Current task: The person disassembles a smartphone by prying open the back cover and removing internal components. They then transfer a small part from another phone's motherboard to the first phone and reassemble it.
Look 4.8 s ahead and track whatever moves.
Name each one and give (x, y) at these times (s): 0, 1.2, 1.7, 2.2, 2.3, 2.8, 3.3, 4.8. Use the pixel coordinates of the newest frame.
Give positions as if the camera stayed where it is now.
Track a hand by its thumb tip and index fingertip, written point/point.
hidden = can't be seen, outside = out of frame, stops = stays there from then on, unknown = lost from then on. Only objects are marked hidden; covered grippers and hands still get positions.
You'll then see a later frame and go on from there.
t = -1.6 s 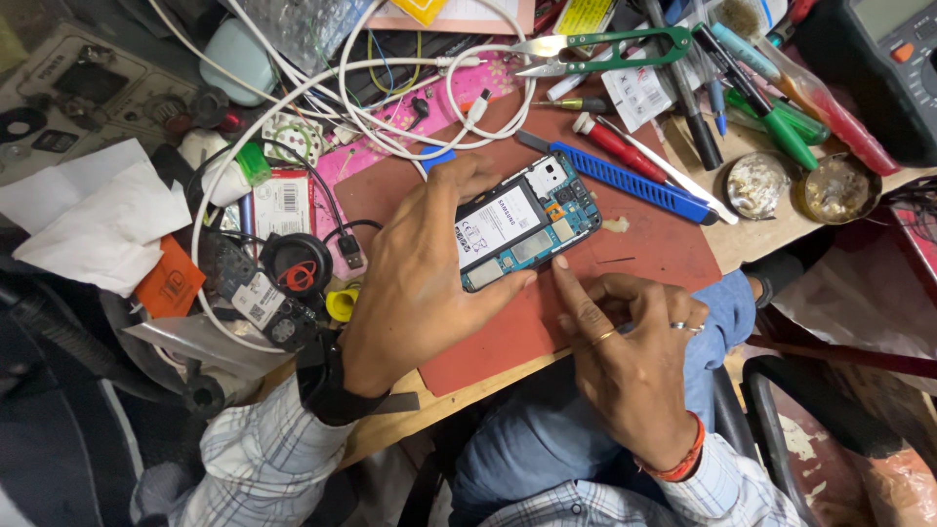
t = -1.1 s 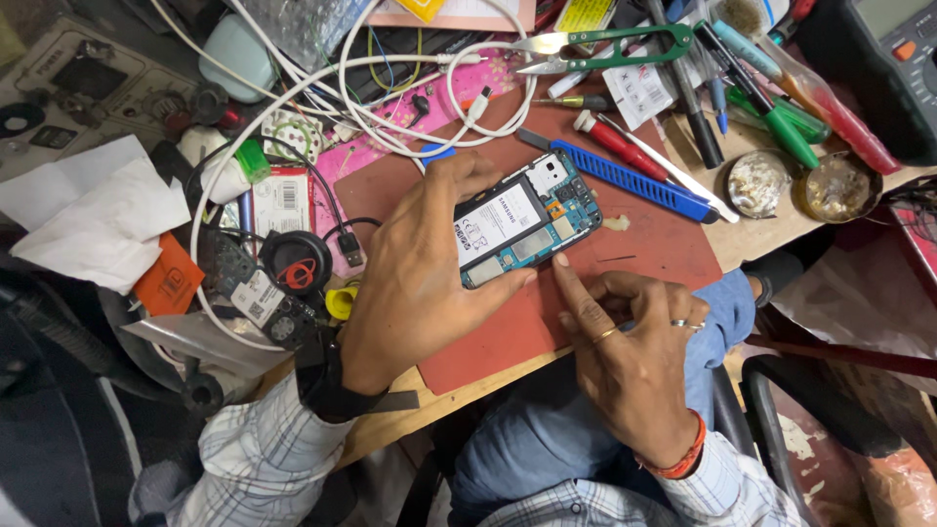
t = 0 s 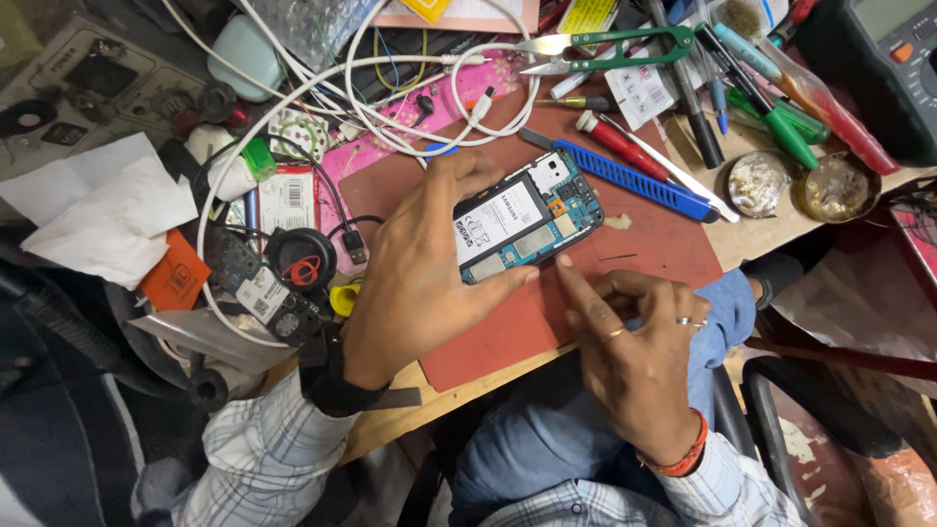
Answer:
phone body with blue motherboard and Samsung battery: (507, 221) (505, 211) (506, 210) (472, 188) (428, 159) (392, 129) (380, 136) (380, 136)
black phone midframe: hidden (540, 251) (539, 253) (523, 237) (523, 237) (510, 229) (520, 208) (522, 281)
left hand: (526, 274)/(476, 163) (523, 265)/(493, 164) (525, 269)/(493, 166) (502, 231)/(440, 137) (458, 199)/(388, 111) (419, 176)/(362, 90) (538, 278)/(485, 139) (525, 280)/(500, 217)
right hand: (572, 317)/(566, 269) (583, 269)/(566, 242) (586, 274)/(572, 241) (600, 274)/(595, 238) (625, 240)/(624, 197) (603, 192)/(608, 165) (610, 164)/(615, 145) (576, 200)/(566, 182)

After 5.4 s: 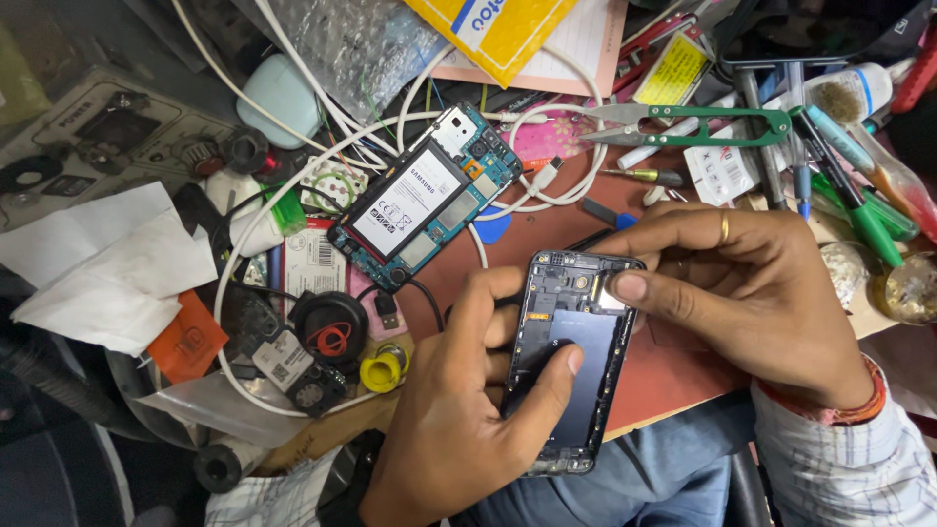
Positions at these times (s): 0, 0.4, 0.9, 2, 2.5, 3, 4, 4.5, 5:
black phone midframe: (571, 362) (574, 364) (585, 366) (586, 320) (559, 321) (520, 352) (530, 366) (532, 365) (514, 356)
left hand: (572, 360)/(537, 281) (581, 359)/(546, 287) (585, 360)/(562, 285) (576, 347)/(516, 278) (562, 335)/(505, 256) (552, 327)/(548, 267) (564, 342)/(567, 307) (565, 340)/(569, 300) (552, 319)/(522, 256)
right hand: (630, 283)/(607, 247) (633, 280)/(614, 249) (612, 262)/(604, 241) (600, 424)/(605, 371) (614, 400)/(635, 315) (604, 351)/(613, 309) (602, 337)/(613, 317) (603, 332)/(615, 314) (696, 327)/(702, 317)

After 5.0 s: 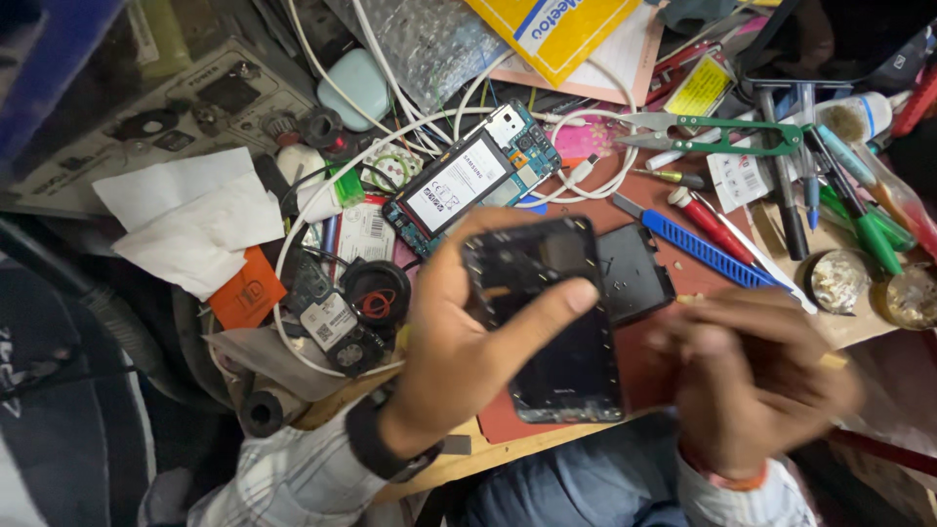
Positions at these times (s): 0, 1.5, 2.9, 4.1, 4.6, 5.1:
black phone midframe: (548, 321) (563, 298) (599, 278) (519, 212) (567, 284) (546, 297)
dark gray phone back cover: (627, 275) (627, 275) (627, 275) (599, 222) (652, 320) (690, 457)
left hand: (582, 293)/(557, 238) (572, 334)/(578, 206) (604, 320)/(600, 222) (535, 255)/(510, 131) (578, 311)/(574, 198) (529, 300)/(506, 208)
right hand: (709, 315)/(714, 307) (728, 328)/(740, 295) unknown

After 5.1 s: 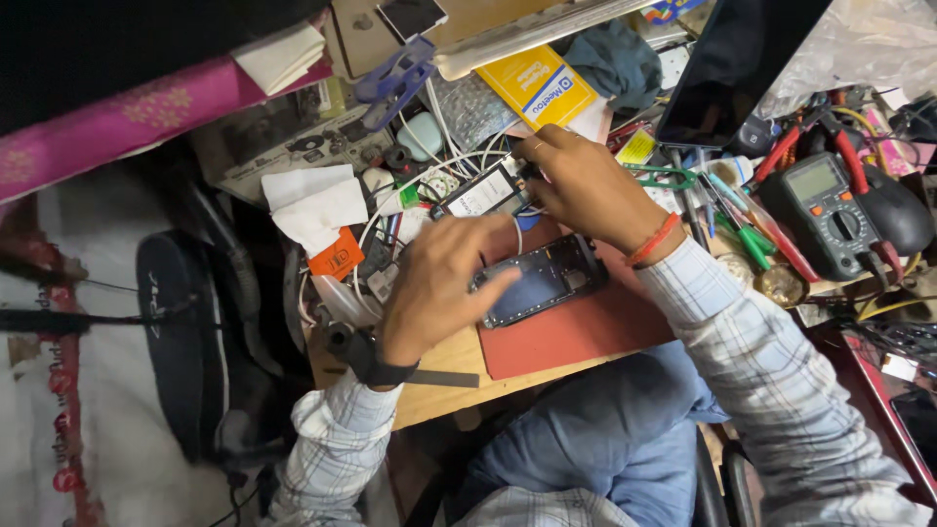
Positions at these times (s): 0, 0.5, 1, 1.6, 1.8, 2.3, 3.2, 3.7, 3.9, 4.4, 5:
black phone midframe: (536, 281) (538, 281) (513, 269) (527, 261) (529, 259) (530, 268) (519, 276) (524, 278) (539, 309) (548, 372) (550, 376)
left hand: (524, 285)/(511, 218) (521, 329)/(533, 252) (501, 309)/(511, 246) (495, 287)/(512, 266) (494, 287)/(511, 267) (499, 298)/(518, 271) (498, 315)/(517, 281) (505, 323)/(524, 286) (518, 356)/(539, 315) (534, 431)/(559, 376) (537, 425)/(563, 378)
right hand: (534, 186)/(523, 151) (686, 259)/(699, 228) (758, 324)/(779, 294) (598, 275)/(611, 247) (568, 265)/(579, 253) (579, 269)/(579, 266) (586, 270)/(587, 255) (595, 271)/(599, 256) (609, 310)/(617, 286) (630, 369)/(648, 346) (633, 369)/(649, 346)

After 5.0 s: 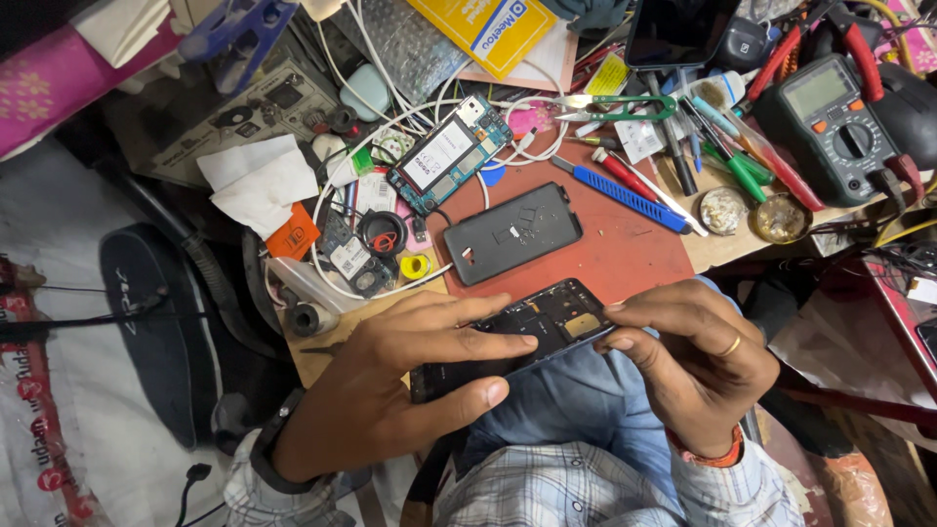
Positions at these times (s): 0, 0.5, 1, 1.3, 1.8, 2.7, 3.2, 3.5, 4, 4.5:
black phone midframe: (512, 343) (500, 322) (504, 274) (522, 270) (518, 280) (518, 285) (520, 285) (520, 287) (523, 298) (522, 290)
left hand: (495, 397)/(523, 345) (490, 384)/(504, 292) (518, 332)/(529, 236) (534, 320)/(561, 235) (528, 321)/(558, 247) (528, 330)/(559, 255) (529, 329)/(559, 253) (530, 334)/(559, 256) stops
right hand: (608, 326)/(625, 300) (592, 326)/(602, 307) (653, 256)/(661, 238) (659, 246)/(663, 240) (607, 284)/(621, 279) (620, 286)/(628, 280) (605, 295)/(618, 292) (602, 300)/(610, 293) (619, 285)/(625, 278) (607, 292)/(618, 287)

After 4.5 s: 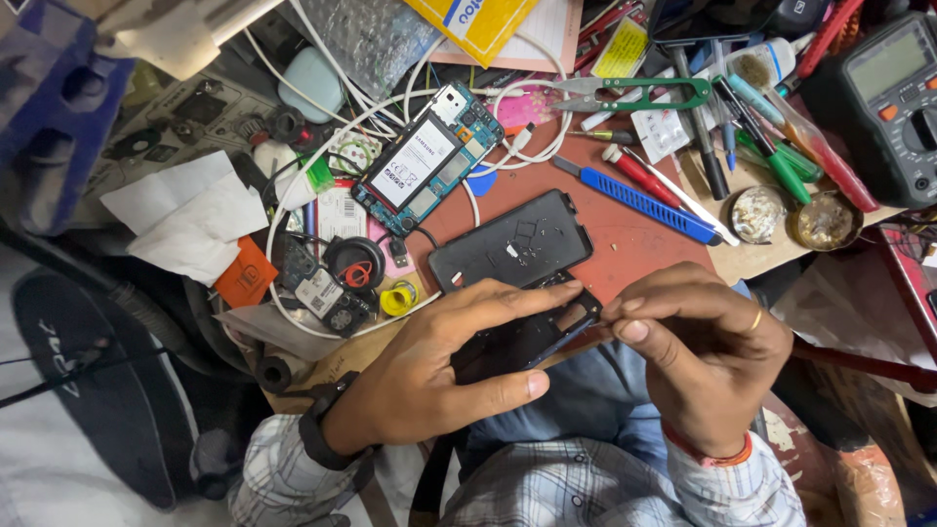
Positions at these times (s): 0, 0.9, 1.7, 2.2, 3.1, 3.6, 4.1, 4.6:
right hand: (623, 320)/(636, 314) (624, 323)/(630, 315) (622, 337)/(629, 321) (617, 342)/(625, 328) (627, 332)/(639, 326) (624, 336)/(631, 327) (630, 325)/(638, 321) (630, 375)/(636, 363)

